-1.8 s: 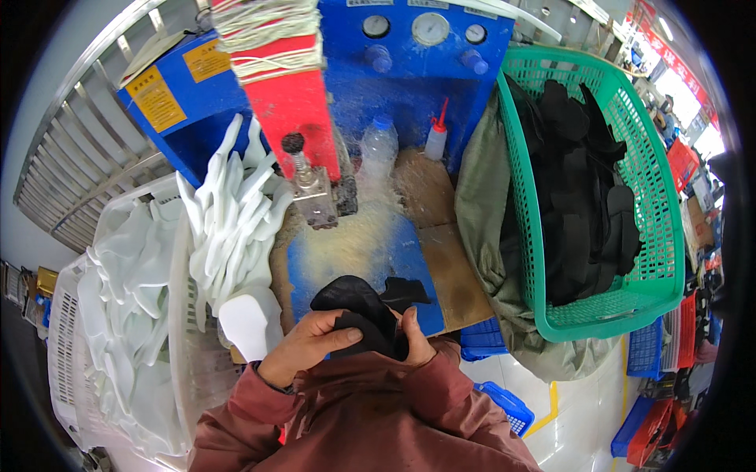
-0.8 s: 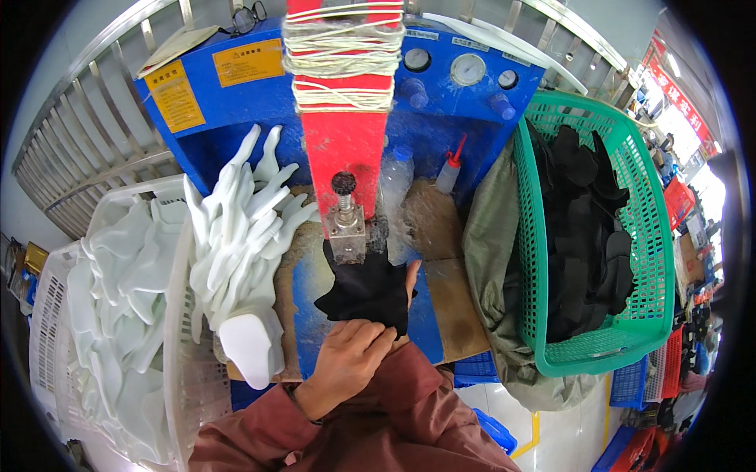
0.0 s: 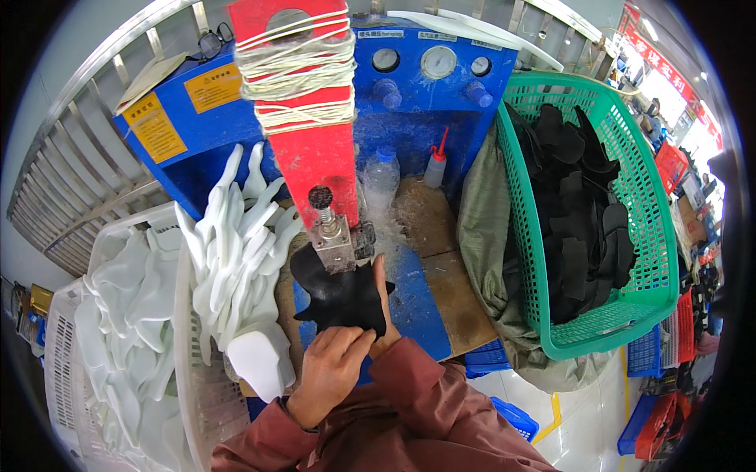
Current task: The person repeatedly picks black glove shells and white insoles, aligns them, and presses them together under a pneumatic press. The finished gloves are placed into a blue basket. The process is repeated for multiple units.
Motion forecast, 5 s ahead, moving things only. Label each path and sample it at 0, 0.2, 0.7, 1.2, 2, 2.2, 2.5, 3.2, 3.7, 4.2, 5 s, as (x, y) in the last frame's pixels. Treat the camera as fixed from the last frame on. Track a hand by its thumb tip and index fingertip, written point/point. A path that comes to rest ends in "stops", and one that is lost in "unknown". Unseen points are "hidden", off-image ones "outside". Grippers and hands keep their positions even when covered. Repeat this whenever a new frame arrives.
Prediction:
black fabric shell: (343, 293) (342, 310) (372, 316) (392, 290) (388, 298) (353, 316) (360, 303) (377, 309) (412, 311) (398, 350) (392, 345)
white foam insole: (256, 361) (256, 361) (256, 361) (256, 361) (256, 361) (256, 361) (256, 361) (264, 363) (314, 383) (364, 343) (363, 340)
left hand: (364, 348)/(372, 333) (367, 369)/(376, 355) (390, 387)/(400, 368) (399, 360)/(409, 344) (394, 364)/(407, 351) (346, 378)/(351, 366) (255, 354)/(245, 334) (247, 350)/(244, 345) (278, 357)/(272, 347) (343, 316)/(341, 309) (347, 309)/(342, 305)
right hand: (380, 254)/(327, 254) (378, 274)/(324, 279) (414, 284)/(354, 285) (439, 260)/(382, 248) (433, 268)/(375, 256) (395, 274)/(339, 271) (394, 255)/(337, 256) (415, 266)/(357, 262) (453, 280)/(394, 269) (412, 318)/(362, 317) (403, 322)/(364, 321)

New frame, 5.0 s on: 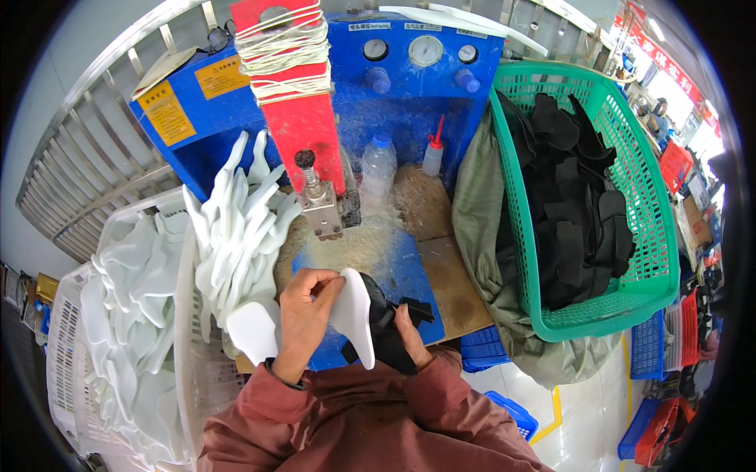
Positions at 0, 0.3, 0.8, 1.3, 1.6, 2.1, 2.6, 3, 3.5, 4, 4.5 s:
black fabric shell: (384, 323) (383, 322) (385, 325) (380, 322) (388, 329) (401, 348) (401, 346) (388, 344) (376, 327) (450, 367) (505, 446)
white foam insole: (353, 313) (359, 309) (353, 305) (343, 295) (351, 292) (362, 307) (366, 307) (372, 307) (401, 297) (452, 340) hidden
left hand: (340, 283)/(335, 279) (348, 318)/(369, 303) (352, 322)/(361, 293) (364, 328)/(371, 298) (366, 316)/(379, 291) (342, 316)/(337, 317) (339, 314)/(337, 313) (330, 309)/(325, 303) (388, 314)/(377, 278) (445, 386)/(443, 345) (360, 352)/(369, 335)
right hand: (395, 300)/(358, 299) (397, 298)/(357, 293) (389, 301)/(356, 296) (381, 313)/(356, 289) (400, 294)/(362, 292) (425, 295)/(371, 292) (422, 299)/(370, 296) (396, 301)/(359, 301) (388, 313)/(357, 307) (456, 344)/(442, 339) (519, 430)/(514, 437)

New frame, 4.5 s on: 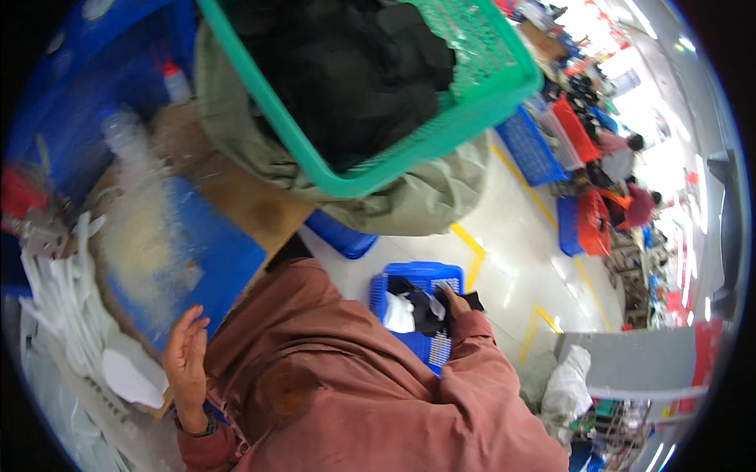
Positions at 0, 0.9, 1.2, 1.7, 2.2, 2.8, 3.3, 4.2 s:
black fabric shell: (412, 40) (406, 40) (416, 57) (436, 6) (193, 238) (171, 325) (185, 303) (171, 301)
left hand: (200, 330)/(195, 306) (218, 361)/(208, 341) (234, 353)/(226, 332) (221, 348)/(212, 325) (238, 327)/(152, 263) (146, 319)/(132, 294) (171, 334)/(157, 303) (184, 348)/(187, 334)
right hand: (444, 286)/(445, 294) (417, 37)/(426, 26) (426, 78)/(440, 55) (455, 15)/(456, 15) (219, 262)/(199, 239) (239, 288)/(218, 284) (196, 300)/(182, 299) (209, 329)/(192, 310)

